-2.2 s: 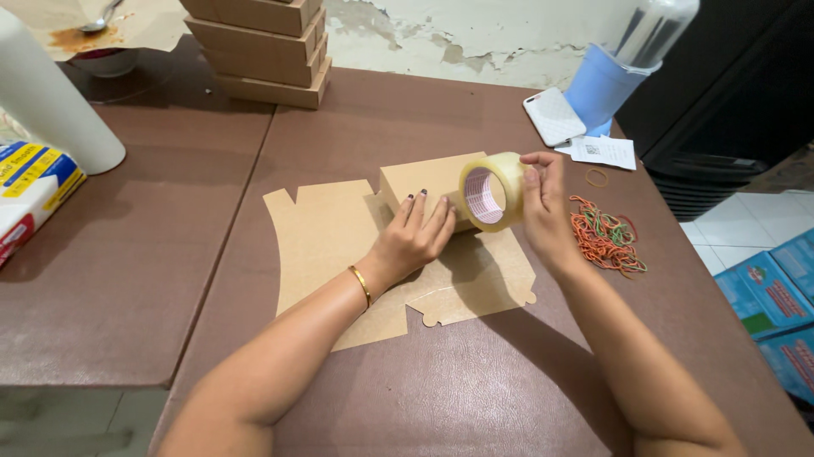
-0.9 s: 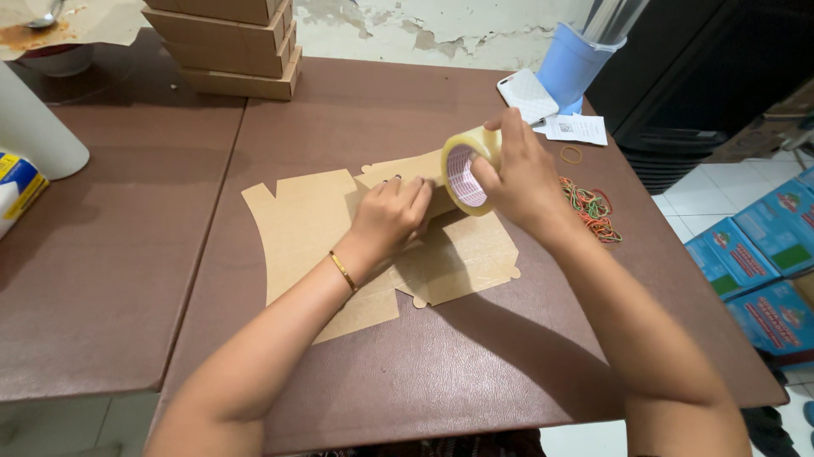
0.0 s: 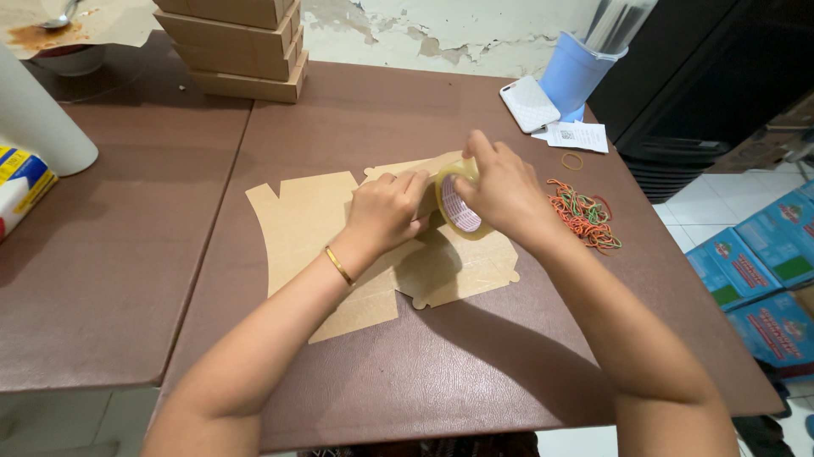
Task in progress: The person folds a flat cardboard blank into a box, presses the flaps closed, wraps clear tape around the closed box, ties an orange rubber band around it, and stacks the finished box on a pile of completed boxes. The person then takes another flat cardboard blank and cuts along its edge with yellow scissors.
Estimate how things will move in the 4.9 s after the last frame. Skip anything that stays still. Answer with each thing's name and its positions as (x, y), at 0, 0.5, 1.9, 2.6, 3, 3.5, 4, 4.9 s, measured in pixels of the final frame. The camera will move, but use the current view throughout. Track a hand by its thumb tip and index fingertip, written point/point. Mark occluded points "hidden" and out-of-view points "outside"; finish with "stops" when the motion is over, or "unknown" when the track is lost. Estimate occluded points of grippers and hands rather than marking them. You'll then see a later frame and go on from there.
folded cardboard box: (426, 188) (432, 194) (423, 174) (494, 143) (482, 140) (464, 140) (472, 147) (463, 151)
roll of clear tape: (468, 199) (465, 183) (477, 180) (617, 148) (607, 159) (601, 162) (607, 157) (616, 163)
left hand: (421, 217)/(422, 180) (435, 211)/(417, 169) (411, 193)/(398, 154) (418, 216)/(422, 171) (406, 222)/(419, 179) (395, 201)/(414, 181) (400, 209)/(407, 189) (385, 189)/(385, 157)
right hand: (454, 181)/(473, 155) (452, 164)/(474, 119) (458, 161)/(481, 111) (588, 165)/(605, 138) (589, 178)/(595, 153) (585, 182)/(593, 159) (576, 171)/(578, 156) (496, 188)/(502, 144)

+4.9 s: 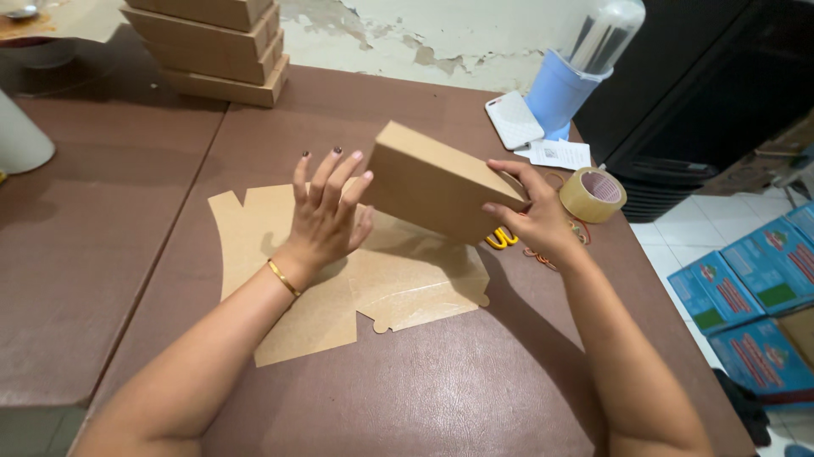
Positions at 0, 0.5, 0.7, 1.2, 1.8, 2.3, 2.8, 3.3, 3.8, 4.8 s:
folded cardboard box: (439, 185) (441, 205) (465, 192) (467, 195) (457, 197) (450, 203) (429, 219) (361, 240) (361, 240) (394, 183)
orange rubber band: hidden hidden hidden hidden hidden (550, 205) (541, 187) (396, 184) (381, 183) (471, 172)
left hand: (368, 206)/(368, 174) (381, 196)/(392, 167) (397, 218)/(353, 139) (392, 220)/(365, 177) (386, 217)/(356, 187) (387, 226)/(357, 193) (397, 232)/(368, 163) (391, 210)/(389, 173) (362, 176)/(355, 171) (354, 199)/(344, 196)
right hand: (484, 210)/(492, 165) (484, 220)/(480, 175) (490, 218)/(493, 171) (562, 192)/(562, 182) (549, 220)/(551, 215) (562, 203)/(563, 203) (551, 186)/(548, 172) (395, 187)/(395, 176) (407, 167)/(397, 188) (463, 180)/(452, 166)

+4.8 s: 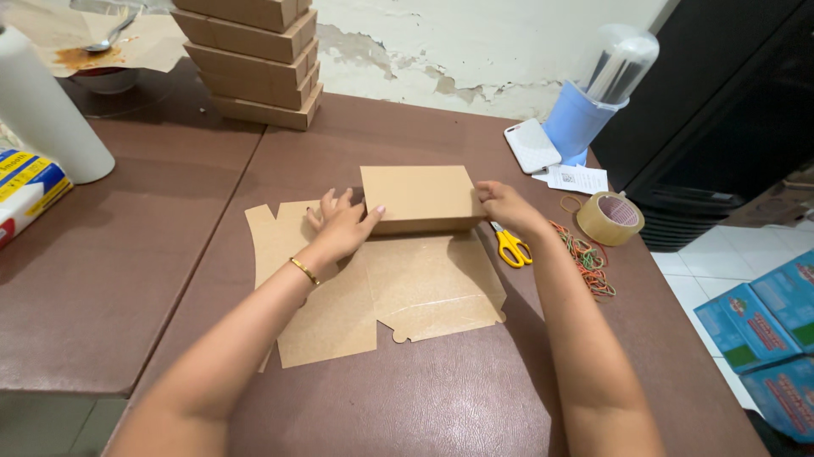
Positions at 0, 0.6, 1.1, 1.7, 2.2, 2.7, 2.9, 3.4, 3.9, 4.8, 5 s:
folded cardboard box: (420, 198) (421, 192) (397, 169) (312, 181) (374, 187) (375, 190) (377, 192) (396, 186) (398, 187) (408, 182) (408, 183)
orange rubber band: (490, 193) (501, 187) (465, 184) (433, 205) (391, 159) (396, 170) (398, 170) (401, 181) (404, 193) (409, 185) (412, 184)
left hand: (381, 214)/(370, 213) (361, 210)/(361, 162) (396, 200)/(376, 146) (401, 205)/(414, 196) (331, 194)/(355, 141) (318, 190)/(333, 157) (326, 187)/(339, 159) (323, 175)/(344, 158) (368, 189)/(353, 152) (345, 166)/(349, 157) (350, 167)/(351, 158)
right hand: (482, 200)/(471, 187) (476, 208)/(490, 146) (440, 206)/(446, 151) (401, 227)/(401, 184) (415, 224)/(426, 182) (428, 227)/(437, 184) (431, 224)/(440, 184) (448, 212)/(450, 171) (455, 187)/(463, 159) (464, 205)/(458, 180) (474, 190)/(466, 164)

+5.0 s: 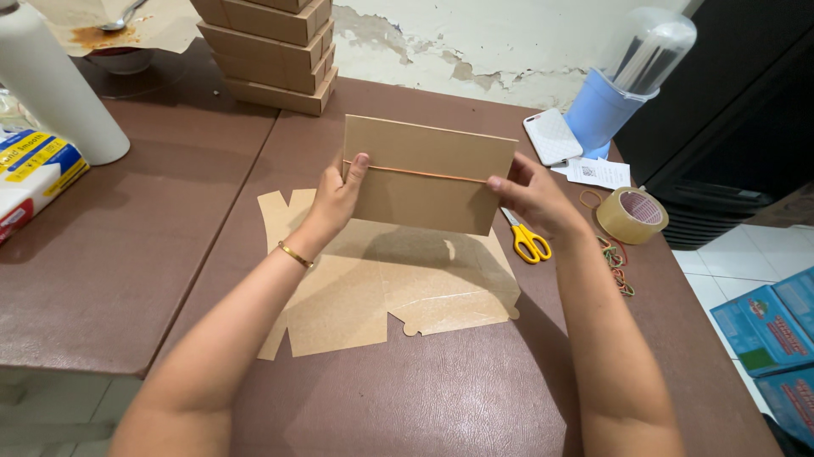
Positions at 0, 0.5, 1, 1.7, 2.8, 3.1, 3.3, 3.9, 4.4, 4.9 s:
folded cardboard box: (427, 175) (438, 195) (433, 219) (424, 217) (453, 206) (444, 180) (428, 175) (438, 204) (435, 211) (424, 187)
orange rubber band: (427, 175) (436, 196) (439, 212) (430, 211) (386, 183) (390, 157) (410, 151) hidden hidden (460, 188)
orange rubber band: hidden hidden hidden (562, 231) (597, 149) (576, 147) (549, 172) (455, 195) (440, 170) (425, 147)
left hand: (365, 156)/(366, 147) (376, 180)/(361, 163) (390, 188)/(391, 188) (380, 192)/(388, 200) (406, 217)/(399, 163) (412, 197)/(398, 142) (415, 200)/(410, 137) (419, 227)/(430, 166) (420, 203)/(414, 179) (344, 169)/(381, 133)
right hand: (492, 183)/(484, 156) (493, 205)/(488, 176) (570, 206)/(571, 193) (562, 233)/(566, 225) (601, 153)/(611, 127) (567, 146)/(567, 132) (529, 197)/(549, 114) (437, 237)/(444, 149) (415, 241)/(419, 167) (464, 224)/(476, 170)

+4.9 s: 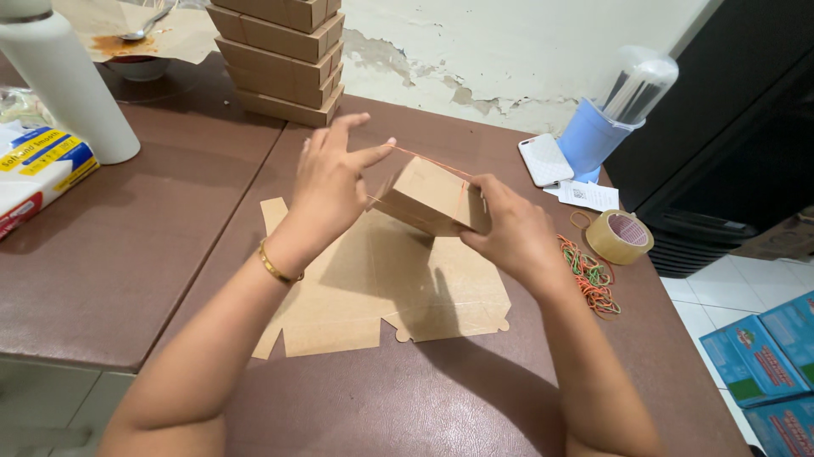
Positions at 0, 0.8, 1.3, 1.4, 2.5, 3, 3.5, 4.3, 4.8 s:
folded cardboard box: (427, 198) (426, 210) (441, 217) (439, 214) (435, 203) (417, 196) (423, 205) (423, 162) (406, 165)
orange rubber band: (460, 201) (478, 197) (454, 219) (449, 220) (441, 211) (421, 209) (430, 222) (419, 156) (402, 165)
orange rubber band: (430, 161) (426, 216) (429, 215) (432, 210) (436, 180) (424, 183) (432, 202) (446, 159) (427, 173)
left hand: (354, 179)/(391, 147) (383, 180)/(397, 174) (412, 232)/(415, 180) (413, 223)/(412, 177) (407, 195)/(402, 165) (393, 172)/(393, 161) (388, 163)/(399, 171) (351, 143)/(368, 152) (334, 143)/(356, 155)
right hand: (463, 233)/(476, 185) (470, 229)/(478, 183) (473, 216)/(487, 166) (477, 212)/(493, 160) (493, 187)/(493, 181) (483, 200)/(483, 192) (492, 186)/(490, 154) (475, 190)/(462, 199) (467, 199)/(453, 200)

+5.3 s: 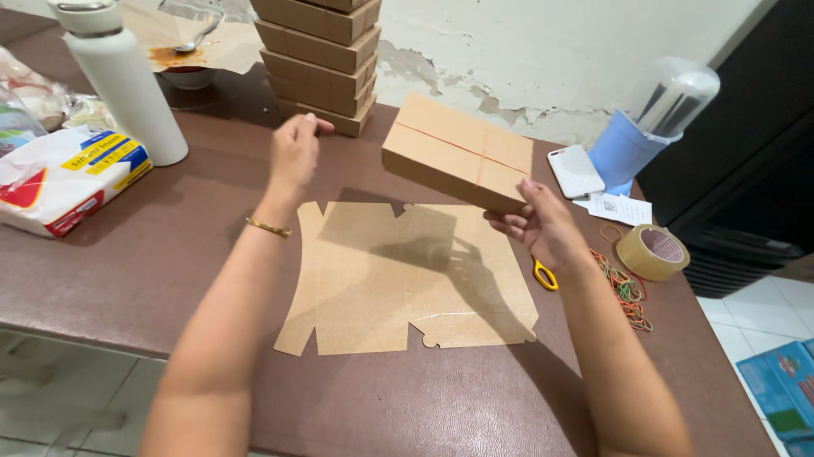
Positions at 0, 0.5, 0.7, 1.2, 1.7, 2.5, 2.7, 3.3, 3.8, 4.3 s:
folded cardboard box: (458, 154) outside outside outside outside outside outside hidden hidden hidden
orange rubber band: (458, 147) outside outside outside outside outside outside hidden hidden hidden
orange rubber band: (482, 157) (444, 8) outside outside outside outside outside hidden hidden hidden
yellow-handled scissors: (543, 273) (543, 273) (543, 273) (543, 273) (543, 273) (543, 273) (543, 273) (543, 273) (543, 273) (555, 243)
left hand: (311, 113)/(330, 130) (341, 66)/outside (306, 27)/outside (222, 20)/outside (232, 27)/outside (238, 27)/outside (236, 27)/outside (320, 81)/(315, 47) (484, 314)/(481, 260) (539, 330)/(522, 279)
right hand: (528, 184)/(515, 186) (497, 53)/(499, 66) (458, 1)/(458, 15) outside outside outside outside (443, 162)/(446, 87) (562, 256)/(554, 235) (547, 270)/(552, 243)

